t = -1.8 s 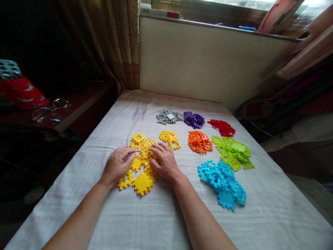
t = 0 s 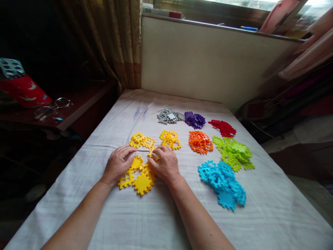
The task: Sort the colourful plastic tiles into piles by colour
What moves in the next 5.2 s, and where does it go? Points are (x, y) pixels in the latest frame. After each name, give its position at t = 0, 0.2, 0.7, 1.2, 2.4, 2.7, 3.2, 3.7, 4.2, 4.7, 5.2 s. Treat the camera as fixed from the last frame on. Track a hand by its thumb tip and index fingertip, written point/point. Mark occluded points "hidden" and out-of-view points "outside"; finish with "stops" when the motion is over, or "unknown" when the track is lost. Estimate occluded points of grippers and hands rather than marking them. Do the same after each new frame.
yellow lattice tile: (152, 156) (151, 154) (168, 144) (168, 144) (168, 144) hidden hidden hidden hidden hidden hidden
yellow cut-out tile: (149, 171) (149, 171) (149, 171) (149, 171) (178, 143) (179, 143) (181, 143) (181, 143) (181, 143) (181, 143) hidden
solid yellow tile: hidden hidden (153, 165) (153, 165) (153, 165) (153, 165) (152, 165) (163, 150) (167, 147) stops
solid yellow tile: (142, 183) (142, 183) (142, 183) (142, 183) (142, 183) (142, 183) (142, 183) (142, 183) (142, 183) (143, 167) (168, 142)
right hand: (150, 158)/(151, 154) (151, 158)/(150, 153) (167, 145)/(169, 140) (177, 143)/(176, 140) (176, 144)/(179, 142) (169, 147)/(169, 146) (157, 171)/(156, 162) (168, 154)/(168, 148) (153, 181)/(152, 163) (144, 173)/(145, 162) (170, 142)/(170, 144)

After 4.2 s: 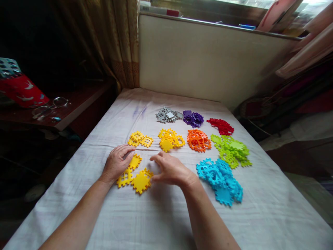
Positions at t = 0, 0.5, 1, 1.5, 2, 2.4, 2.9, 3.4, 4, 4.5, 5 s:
solid yellow tile: (141, 182) (143, 165) (167, 141) (172, 138) (174, 138) (174, 138) (174, 138) (174, 138) (174, 138) hidden hidden
yellow window tile: hidden hidden (155, 156) (155, 156) (154, 156) (176, 141) (179, 138) hidden hidden hidden hidden
yellow window tile: (147, 141) (147, 141) (147, 141) (147, 141) (147, 141) (147, 141) (147, 141) (149, 141) (146, 156) (172, 138) (172, 136)
yellow cut-out tile: (136, 137) (136, 137) (136, 137) (136, 137) (136, 137) (136, 137) (136, 137) (141, 137) (135, 153) (133, 148) (139, 149)
left hand: (133, 152)/(135, 150) (129, 150)/(132, 147) (130, 151)/(133, 148) (130, 151)/(133, 149) (130, 151)/(134, 149) (131, 151)/(134, 149) (129, 151)/(132, 147) (146, 144)/(145, 136) (132, 149)/(135, 143) (134, 151)/(133, 140) (141, 154)/(139, 137)
right hand: (152, 179)/(151, 161) (143, 171)/(144, 160) (169, 141)/(169, 142) (176, 140)/(175, 140) (156, 162)/(155, 156) (172, 143)/(172, 138) (178, 140)/(176, 138) (166, 143)/(163, 144) (146, 162)/(152, 157) (172, 143)/(177, 137) (155, 147)/(155, 154)

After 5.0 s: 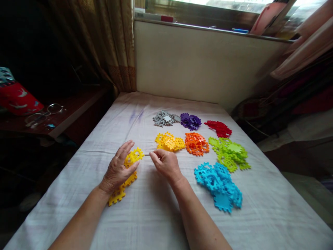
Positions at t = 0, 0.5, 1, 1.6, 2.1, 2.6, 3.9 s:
yellow cut-out tile: (135, 155) (159, 142) (158, 141) (158, 141) hidden hidden hidden
yellow window tile: (131, 160) (131, 160) (131, 160) (137, 155) (164, 145) (160, 145) hidden
solid yellow tile: (130, 178) (130, 178) (130, 178) (130, 178) (130, 178) (130, 178) (163, 142)
left hand: (137, 160)/(134, 142) (126, 153)/(124, 139) (109, 146)/(109, 140) (110, 147)/(110, 142) stops
right hand: (152, 152)/(152, 159) (162, 146)/(162, 142) (143, 161)/(139, 157) (141, 155)/(142, 154) (163, 144)/(164, 142) (141, 168)/(137, 160) (162, 144)/(169, 136)

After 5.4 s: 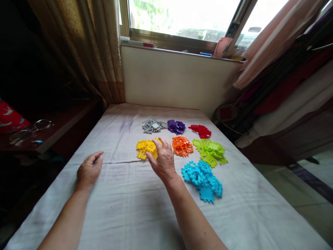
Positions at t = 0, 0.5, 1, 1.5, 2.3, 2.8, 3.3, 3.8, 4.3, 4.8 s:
bunch of lime green tiles: (210, 152) (211, 151) (202, 150) (169, 148) (165, 153) stops
bunch of orange tiles: (182, 147) (182, 147) (182, 147) (161, 137) (146, 163) stops
bunch of red tiles: (200, 131) (200, 131) (200, 131) (200, 131) (191, 129) (176, 137) (170, 137) stops
bunch of purple tiles: (176, 127) (176, 127) (176, 127) (176, 127) (176, 127) (163, 133) (156, 144) (158, 149) (156, 157) (156, 157)
bunch of grey tiles: (153, 126) (153, 126) (153, 126) (153, 126) (153, 126) (153, 126) (143, 129) (132, 138) stops
bunch of blue tiles: (202, 180) (202, 180) (202, 180) (171, 183) (170, 187) (170, 187) (170, 187) (170, 187) (173, 193) (169, 191)
left hand: (100, 157)/(102, 153) (111, 164)/(110, 157) (110, 169)/(106, 162) (109, 171)/(106, 163) (106, 175)/(102, 165) (109, 175)/(103, 164) (110, 175)/(105, 164) (111, 171)/(107, 163) (113, 171)/(110, 161) (114, 171)/(111, 161)
right hand: (149, 152)/(153, 141) (224, 145)/(221, 144) (208, 145)/(205, 144) (169, 143)/(167, 141) (190, 121)/(189, 122) (169, 125)/(166, 129) (141, 128)/(143, 127) (147, 147)/(146, 140) (188, 211)/(182, 176) (176, 209)/(174, 179)

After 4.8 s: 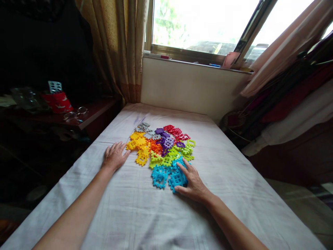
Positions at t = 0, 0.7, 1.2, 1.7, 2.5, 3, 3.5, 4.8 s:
bunch of lime green tiles: (171, 156) (169, 154) (168, 154) (173, 149) (179, 152) (161, 146) (164, 149) (164, 149)
bunch of red tiles: (176, 133) (176, 133) (176, 133) (176, 133) (176, 133) (176, 133) (173, 131) (148, 132)
bunch of blue tiles: (171, 176) (166, 175) (163, 175) (155, 172) (155, 170) (155, 170) (155, 170) (149, 173)
bunch of yellow tiles: (139, 146) (139, 146) (139, 146) (139, 146) (139, 146) (139, 146) (139, 146) (131, 148)
right hand: (175, 187)/(175, 164) (170, 162)/(174, 151) (167, 159)/(170, 149) (154, 153)/(156, 144) (183, 140)/(185, 137) (150, 137)/(149, 132) (177, 125)/(181, 124) (158, 205)/(151, 173)

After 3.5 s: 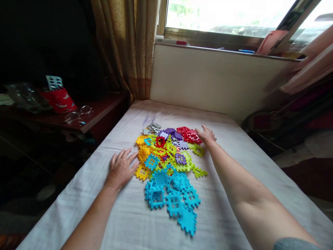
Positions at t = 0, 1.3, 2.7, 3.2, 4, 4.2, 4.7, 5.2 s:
bunch of red tiles: (189, 135) (166, 148) (166, 148) hidden hidden hidden hidden hidden
bunch of blue tiles: (172, 194) (165, 201) (182, 190) (186, 212) (186, 212) (186, 212) (176, 196) (167, 188)
bunch of yellow tiles: (145, 156) (140, 157) (144, 149) (154, 143) (160, 169) (160, 169) (159, 165) (151, 166)
left hand: (136, 162)/(137, 154) (134, 161)/(135, 148) (164, 181)/(164, 161) (163, 142)/(157, 131) unknown
right hand: (195, 128)/(199, 126) (175, 241)/(166, 195) (177, 176)/(178, 161) (177, 141)/(176, 132) (173, 136)/(176, 131) (188, 159)/(186, 149) (187, 185)/(186, 170) (185, 192)/(184, 177)

